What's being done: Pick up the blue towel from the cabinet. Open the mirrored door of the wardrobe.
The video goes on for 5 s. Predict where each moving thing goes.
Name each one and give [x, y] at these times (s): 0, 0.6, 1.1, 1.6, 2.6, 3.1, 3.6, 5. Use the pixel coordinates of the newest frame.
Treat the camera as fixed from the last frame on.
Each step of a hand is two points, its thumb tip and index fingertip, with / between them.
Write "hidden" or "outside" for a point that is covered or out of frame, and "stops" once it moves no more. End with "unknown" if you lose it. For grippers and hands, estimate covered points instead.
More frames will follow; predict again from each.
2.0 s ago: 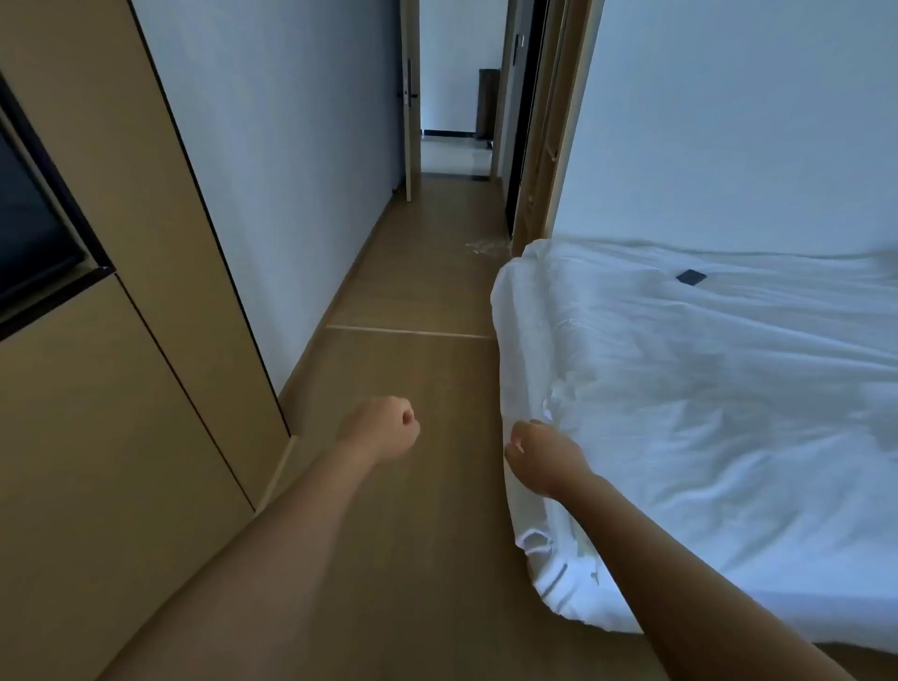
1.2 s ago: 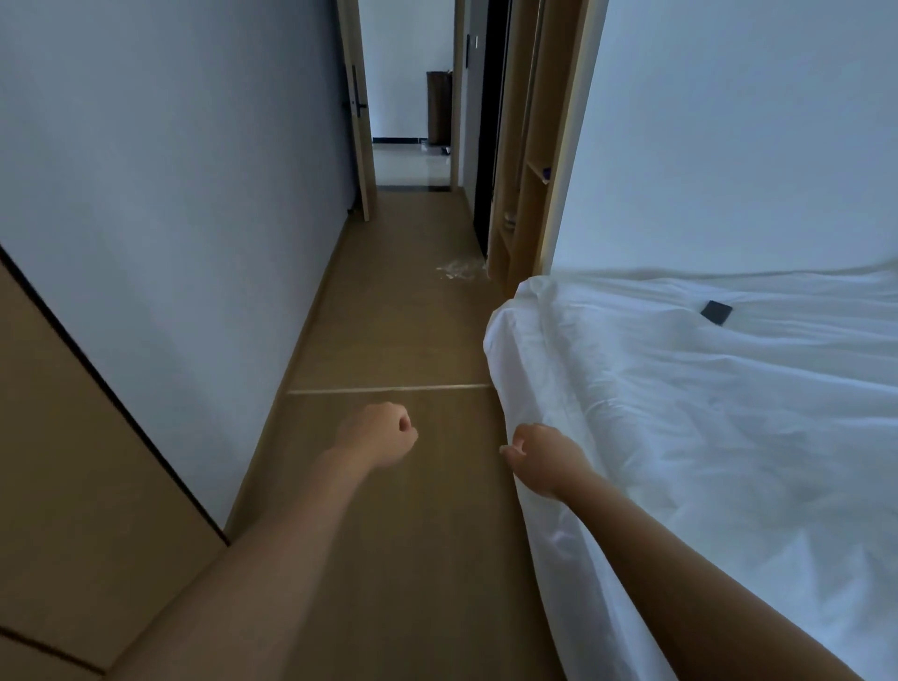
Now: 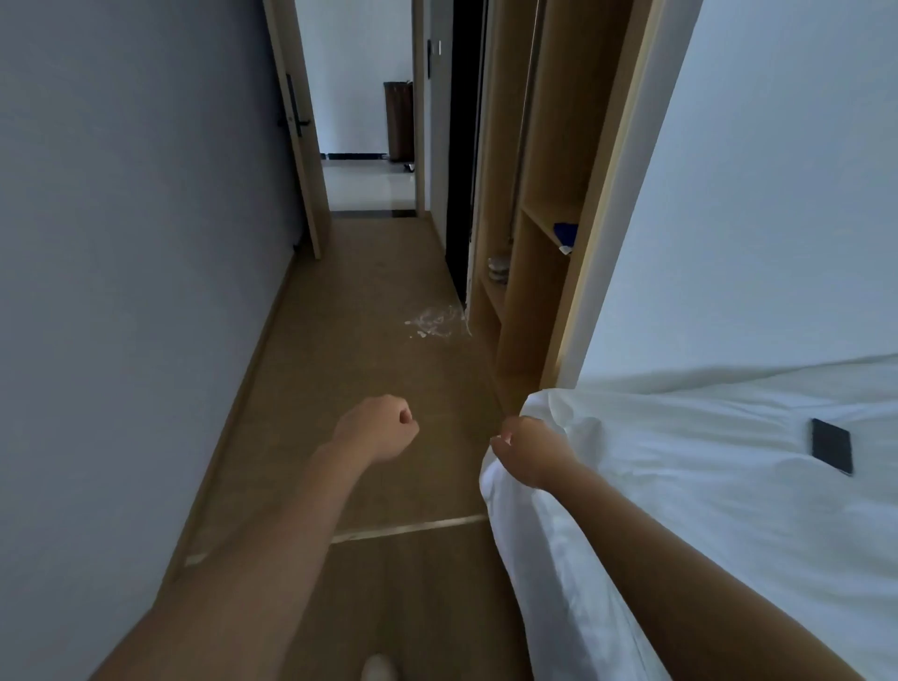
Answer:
blue towel: [564, 234] [564, 234] [564, 234] [564, 234] [564, 234] [591, 238] [581, 201] [512, 164]
left hand: [414, 418]/[412, 424] [386, 291]/[388, 300] [405, 251]/[407, 260] [446, 213]/[443, 221] [532, 205]/[534, 212] [535, 204]/[533, 209] [544, 196]/[556, 201] [527, 119]/[533, 133]
right hand: [496, 434]/[505, 441] [437, 314]/[443, 321] [445, 270]/[448, 277] [472, 241]/[473, 243] [551, 208]/[562, 214] [563, 223]/[573, 227] [576, 182]/[575, 187] [535, 123]/[546, 117]

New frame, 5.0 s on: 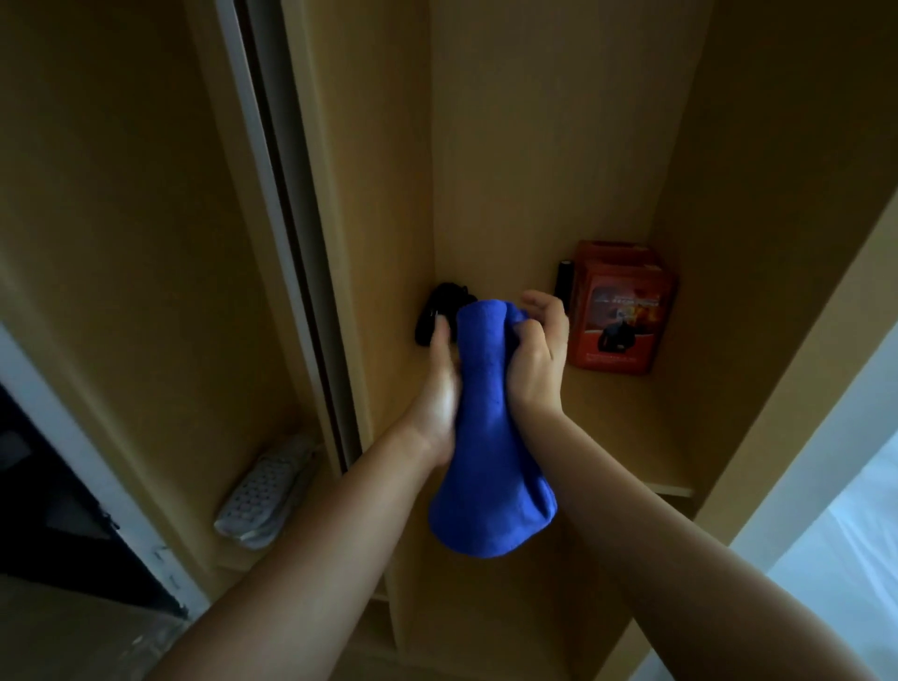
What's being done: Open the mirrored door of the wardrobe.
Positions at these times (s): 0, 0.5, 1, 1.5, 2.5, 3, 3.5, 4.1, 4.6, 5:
blue towel: [490, 435] [424, 451] [294, 444] [178, 389] [183, 408] [116, 522] [18, 594] [1, 604] [92, 523] [129, 427]
framed mirror door: [292, 218] [292, 218] [292, 218] [285, 190] [239, 174] [137, 214] outside outside [156, 181] [186, 181]
left hand: [457, 316]/[527, 347] [419, 340]/[454, 352] [312, 348]/[311, 351] [206, 308]/[203, 329] [211, 326]/[210, 347] [147, 409]/[138, 436] [34, 464]/[41, 487] outside/[33, 491] [48, 390]/[145, 404] [56, 290]/[115, 297]
right hand: [520, 323]/[514, 295] [419, 310]/[398, 291] [337, 325]/[326, 306] [273, 283]/[311, 273] [267, 304]/[296, 297] [195, 367]/[234, 355] [111, 445]/[159, 419] [172, 456]/[198, 439] [348, 410]/[346, 435] [417, 355]/[389, 374]

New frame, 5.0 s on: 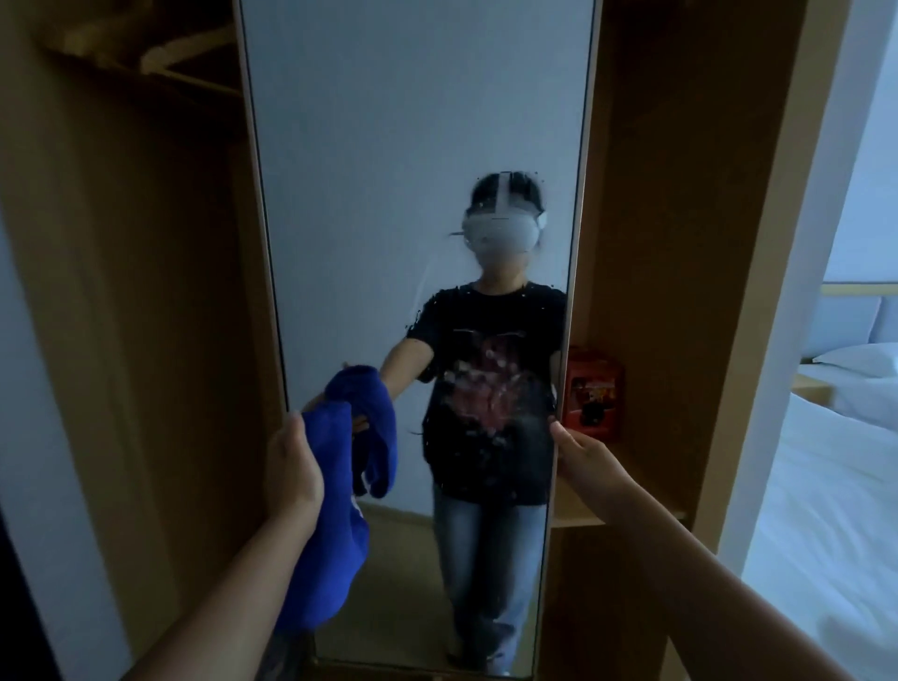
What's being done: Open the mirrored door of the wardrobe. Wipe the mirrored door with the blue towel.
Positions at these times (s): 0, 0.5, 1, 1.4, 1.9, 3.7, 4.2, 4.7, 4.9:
blue towel: [328, 517] [291, 437] [289, 414] [303, 398] [318, 375] [361, 237] [363, 69] [353, 3] [352, 1]
framed mirror door: [424, 330] [416, 318] [409, 305] [408, 294] [412, 292] [386, 274] [386, 274] [388, 196] [388, 187]
left hand: [291, 410]/[295, 415] [267, 332]/[274, 356] [280, 315]/[291, 343] [294, 312]/[295, 334] [303, 307]/[308, 329] [305, 87]/[314, 119] [248, 64]/[263, 65] [262, 62]/[293, 84] [261, 63]/[294, 105]
right hand: [551, 421]/[524, 440] [560, 343]/[540, 350] [553, 316]/[535, 324] [542, 311]/[529, 315] [532, 309]/[519, 316] [298, 91]/[315, 121] outside outside outside

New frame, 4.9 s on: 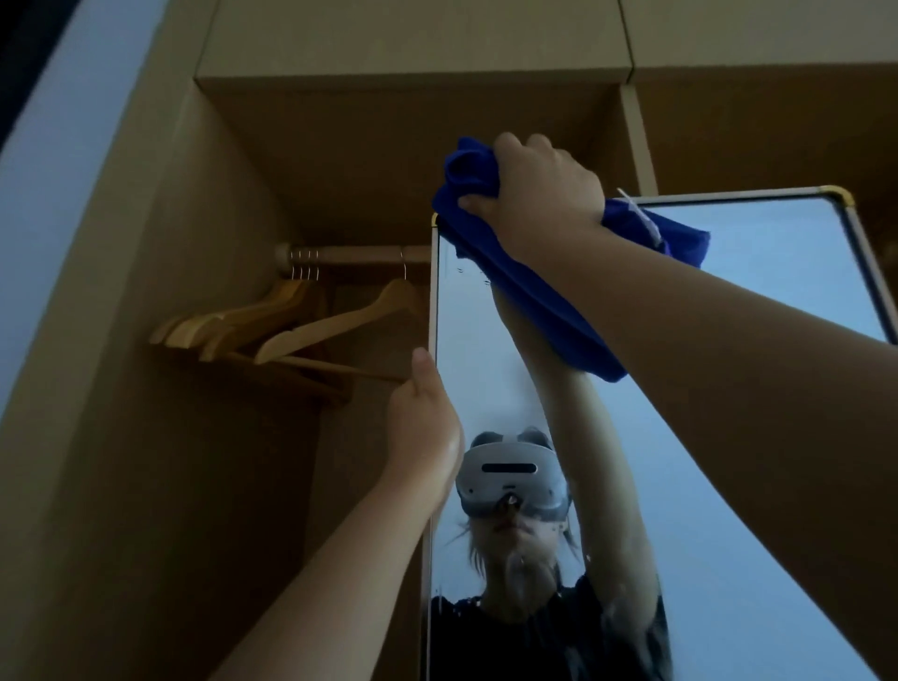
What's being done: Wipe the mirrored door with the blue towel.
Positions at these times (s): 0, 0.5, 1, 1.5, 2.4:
blue towel: [547, 274] [545, 312] [564, 275] [554, 322] [528, 331]
left hand: [422, 346]/[455, 394] [420, 352]/[437, 387] [424, 352]/[444, 399] [417, 354]/[458, 393] [413, 356]/[461, 402]
right hand: [467, 190]/[495, 157] [436, 257]/[459, 222] [473, 204]/[493, 177] [463, 262]/[479, 237] [458, 252]/[460, 234]

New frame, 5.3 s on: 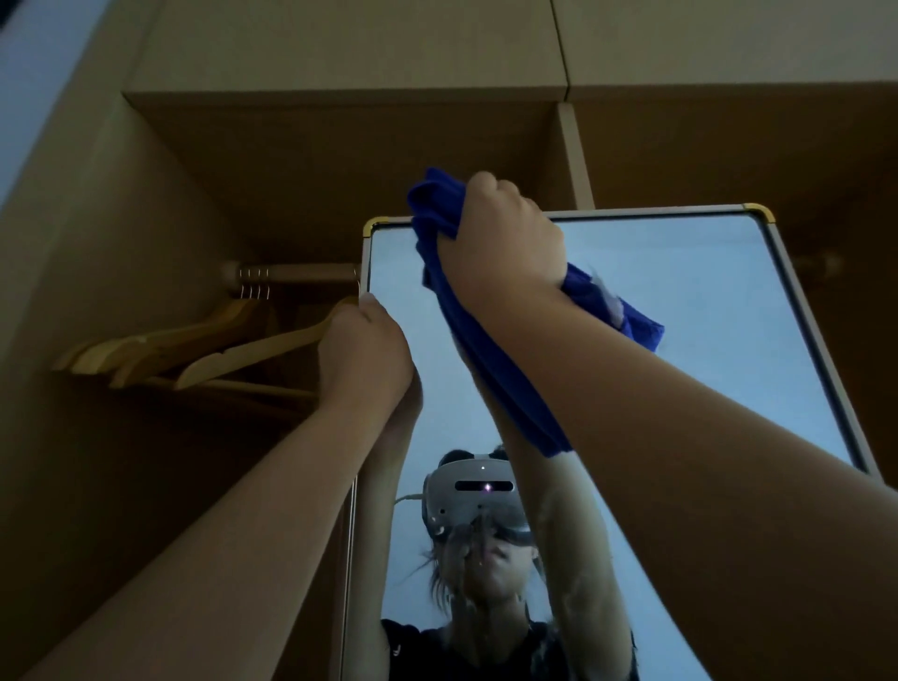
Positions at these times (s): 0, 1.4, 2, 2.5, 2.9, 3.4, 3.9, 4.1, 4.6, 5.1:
blue towel: [505, 309] [787, 345] [629, 353] [554, 344] [799, 337] [684, 309] [510, 287] [536, 325] [564, 295] [615, 324]
framed mirror door: [610, 562] [596, 599] [601, 598] [606, 590] [605, 586] [605, 582] [611, 581] [608, 567] [609, 575] [625, 588]
left hand: [361, 295]/[367, 316] [357, 295]/[380, 326] [356, 293]/[372, 327] [355, 302]/[376, 338] [359, 303]/[370, 341] [355, 303]/[374, 339] [353, 306]/[376, 336] [357, 314]/[370, 335] [355, 306]/[370, 346] [355, 307]/[370, 346]
right hand: [457, 214]/[466, 196] [781, 222]/[857, 206] [592, 244]/[633, 211] [491, 248]/[510, 222] [745, 238]/[781, 227] [660, 212]/[695, 199] [408, 230]/[420, 195] [402, 291]/[403, 251] [454, 230]/[463, 199] [494, 264]/[494, 230]

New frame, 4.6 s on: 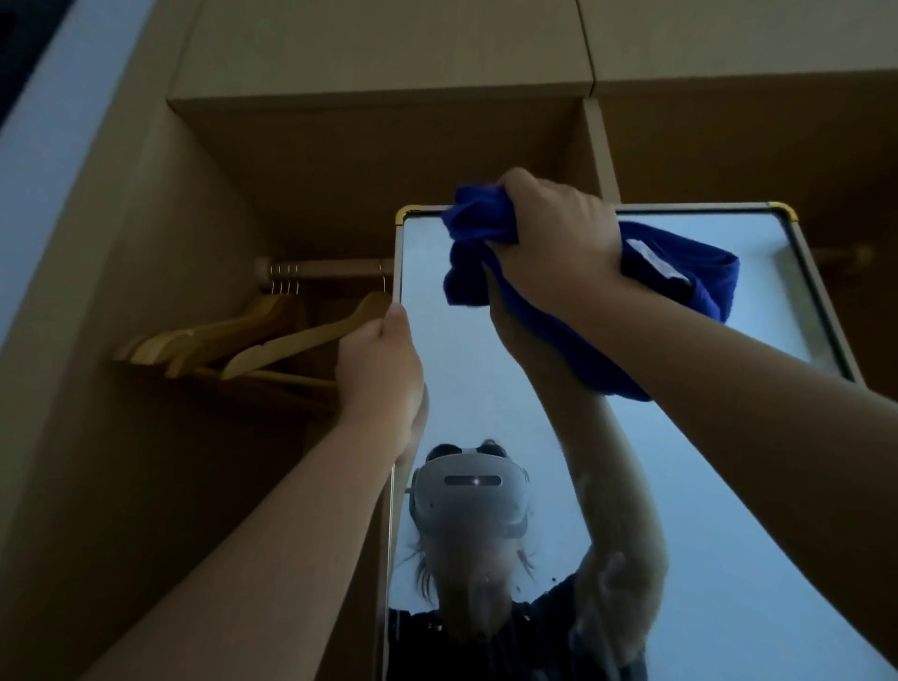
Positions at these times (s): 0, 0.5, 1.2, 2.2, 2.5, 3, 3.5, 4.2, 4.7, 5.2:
blue towel: [592, 288] [643, 315] [723, 342] [789, 340] [780, 299] [798, 361] [817, 313] [827, 292] [877, 381] [840, 370]
framed mirror door: [638, 555] [654, 567] [642, 564] [591, 515] [591, 521] [589, 512] [575, 520] stops
left hand: [391, 299]/[406, 337] [391, 300]/[406, 338] [404, 273]/[419, 292] [584, 205]/[591, 217] [587, 205]/[596, 215] [581, 204]/[585, 212] [592, 206]/[592, 210] [599, 206]/[599, 202] [598, 211]/[599, 194] [599, 213]/[602, 207]
right hand: [486, 226]/[493, 195] [526, 258]/[524, 226] [605, 329]/[590, 298] [661, 281]/[661, 244] [683, 216]/[696, 193] [674, 295]/[678, 264] [722, 229]/[740, 201] [753, 199]/[771, 180] [771, 273]/[795, 253] [747, 262]/[774, 243]

